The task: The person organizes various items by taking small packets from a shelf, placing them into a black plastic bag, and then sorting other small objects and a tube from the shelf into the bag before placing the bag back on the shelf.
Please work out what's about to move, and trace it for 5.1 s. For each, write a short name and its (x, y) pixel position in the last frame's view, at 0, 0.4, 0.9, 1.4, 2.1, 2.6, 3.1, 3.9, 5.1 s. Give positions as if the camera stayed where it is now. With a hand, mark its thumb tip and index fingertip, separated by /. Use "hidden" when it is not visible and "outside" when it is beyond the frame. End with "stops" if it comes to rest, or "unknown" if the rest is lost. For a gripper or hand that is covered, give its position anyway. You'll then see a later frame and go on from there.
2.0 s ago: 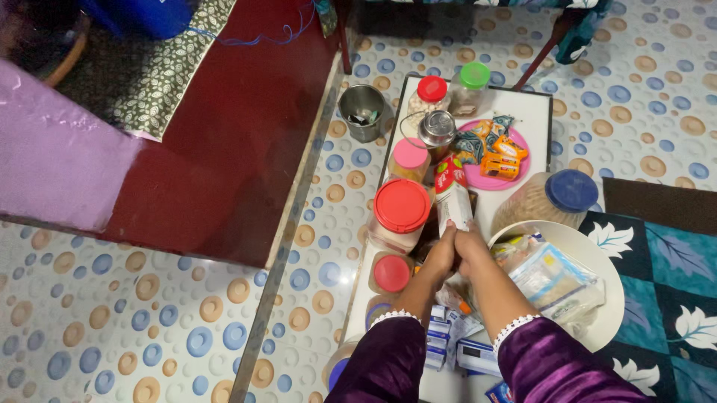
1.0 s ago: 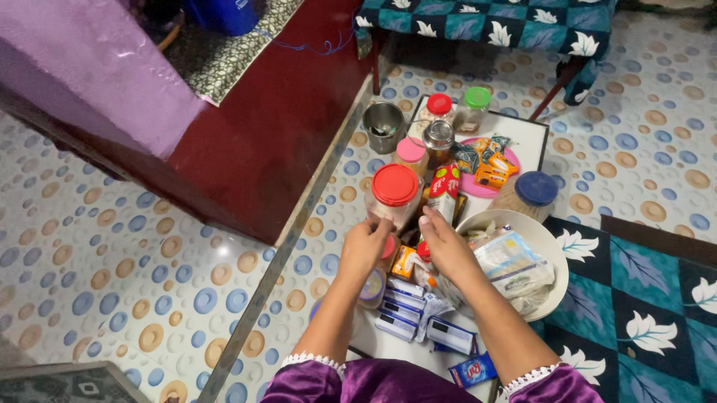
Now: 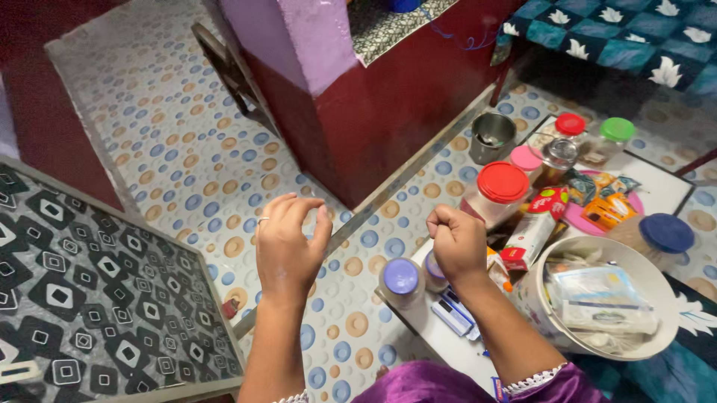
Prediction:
left hand: (322, 210)/(318, 206) (281, 221)/(275, 218) (248, 304)/(252, 365) outside unknown
right hand: (445, 228)/(435, 231) (402, 230)/(393, 233) (392, 238)/(383, 246) (333, 364)/(330, 372) outside outside unknown

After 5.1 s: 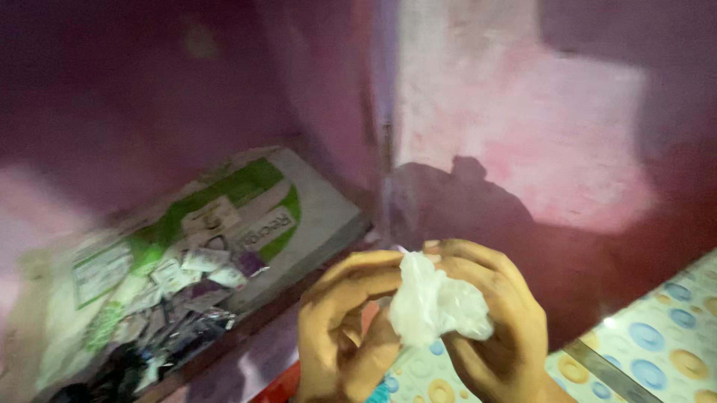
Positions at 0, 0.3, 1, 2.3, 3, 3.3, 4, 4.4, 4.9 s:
crumpled white plastic bag: (435, 302) (642, 393) outside outside outside outside outside outside outside
left hand: (397, 324)/(410, 282) outside unknown
right hand: (429, 304)/(439, 264) (688, 386)/outside outside unknown

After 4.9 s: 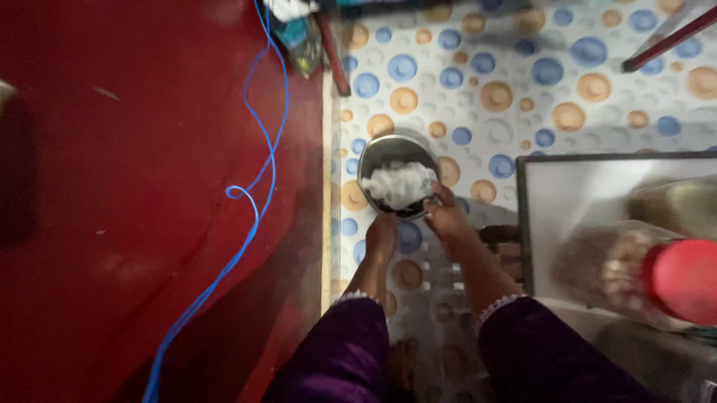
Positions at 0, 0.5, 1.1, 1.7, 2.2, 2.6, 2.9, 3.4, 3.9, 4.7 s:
crumpled white plastic bag: (399, 185) (392, 173) (379, 231) outside hidden hidden hidden hidden outside hidden
small steel bucket: (399, 176) (397, 177) (381, 234) outside hidden hidden hidden hidden outside outside
left hand: (391, 220)/(393, 225) (397, 207)/(397, 214) (372, 261)/(369, 259) outside unknown
right hand: (427, 204)/(429, 189) (421, 227)/(424, 214) (435, 288)/(440, 279) outside unknown

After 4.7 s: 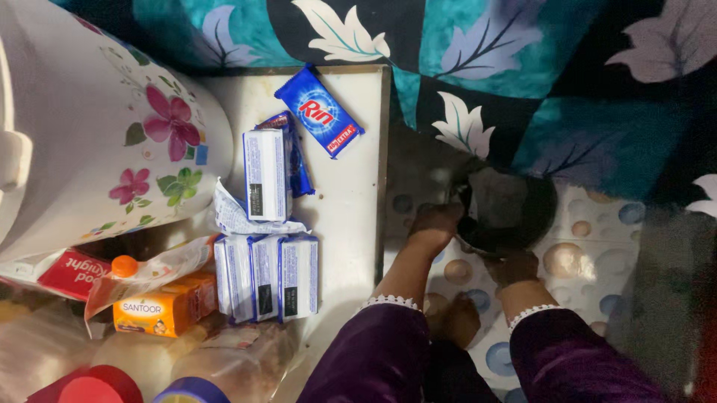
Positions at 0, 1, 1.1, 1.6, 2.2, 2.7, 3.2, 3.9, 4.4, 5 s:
small steel bucket: (504, 209) (566, 227) (566, 227) (566, 227) hidden hidden hidden hidden hidden hidden
left hand: (457, 208)/(456, 211) (567, 284)/(590, 234) (623, 323)/(664, 248) unknown
right hand: (475, 232)/(480, 216) (578, 249)/(585, 212) (636, 267)/(641, 219) unknown

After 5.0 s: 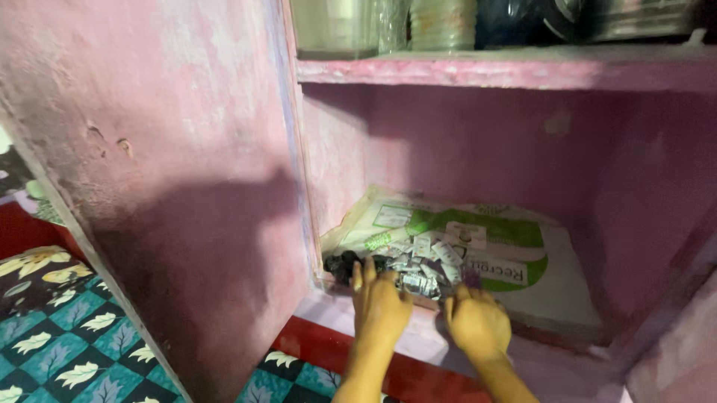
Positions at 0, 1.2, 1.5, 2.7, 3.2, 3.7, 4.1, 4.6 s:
black plastic bag: (347, 265) (376, 238) (394, 249) (448, 319) (460, 280) (466, 337) (452, 317) (433, 333)
left hand: (402, 291)/(392, 271) (342, 233)/(344, 226) (358, 254)/(358, 242) (365, 319)/(350, 302) (424, 313)/(420, 300) (426, 354)/(409, 287) (370, 348)/(382, 332) (367, 355)/(380, 338)
right hand: (449, 300)/(460, 295) (448, 305)/(455, 297) (448, 306)/(451, 304) (550, 331)/(541, 320) (522, 356)/(505, 336) (522, 373)/(560, 323) (536, 368)/(538, 337) (501, 373)/(481, 337)

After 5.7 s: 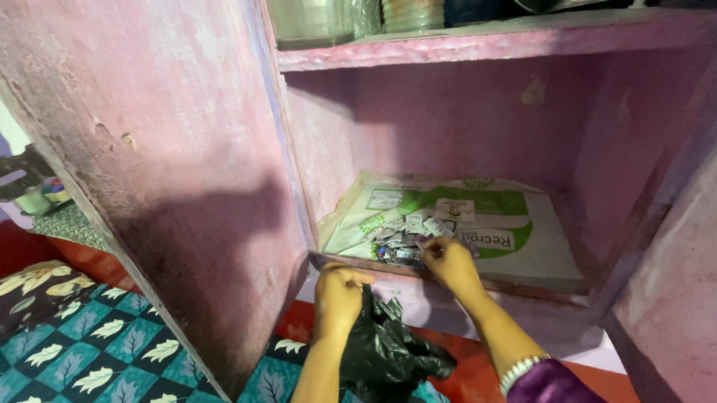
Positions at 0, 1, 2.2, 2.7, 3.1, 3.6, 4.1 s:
black plastic bag: (387, 349) (402, 367) (408, 364) (403, 325) (402, 323) (391, 325) (401, 334)
silver foil packet strip: (406, 253) (422, 252) hidden hidden hidden hidden hidden
bunch of white and purple sachets: (417, 231) (417, 231) (417, 231) (408, 230) (421, 226) (410, 230) (446, 220)
left hand: (353, 284)/(368, 277) (372, 295)/(386, 289) (380, 319)/(378, 289) (370, 273)/(375, 252) (368, 267)/(373, 250) (355, 266)/(365, 255) (353, 262)/(368, 254)
right hand: (421, 255)/(426, 249) (453, 253)/(450, 251) (420, 338)/(413, 328) (421, 245)/(430, 222) (392, 266)/(388, 236) (429, 242)/(424, 229) (457, 213)/(459, 209)

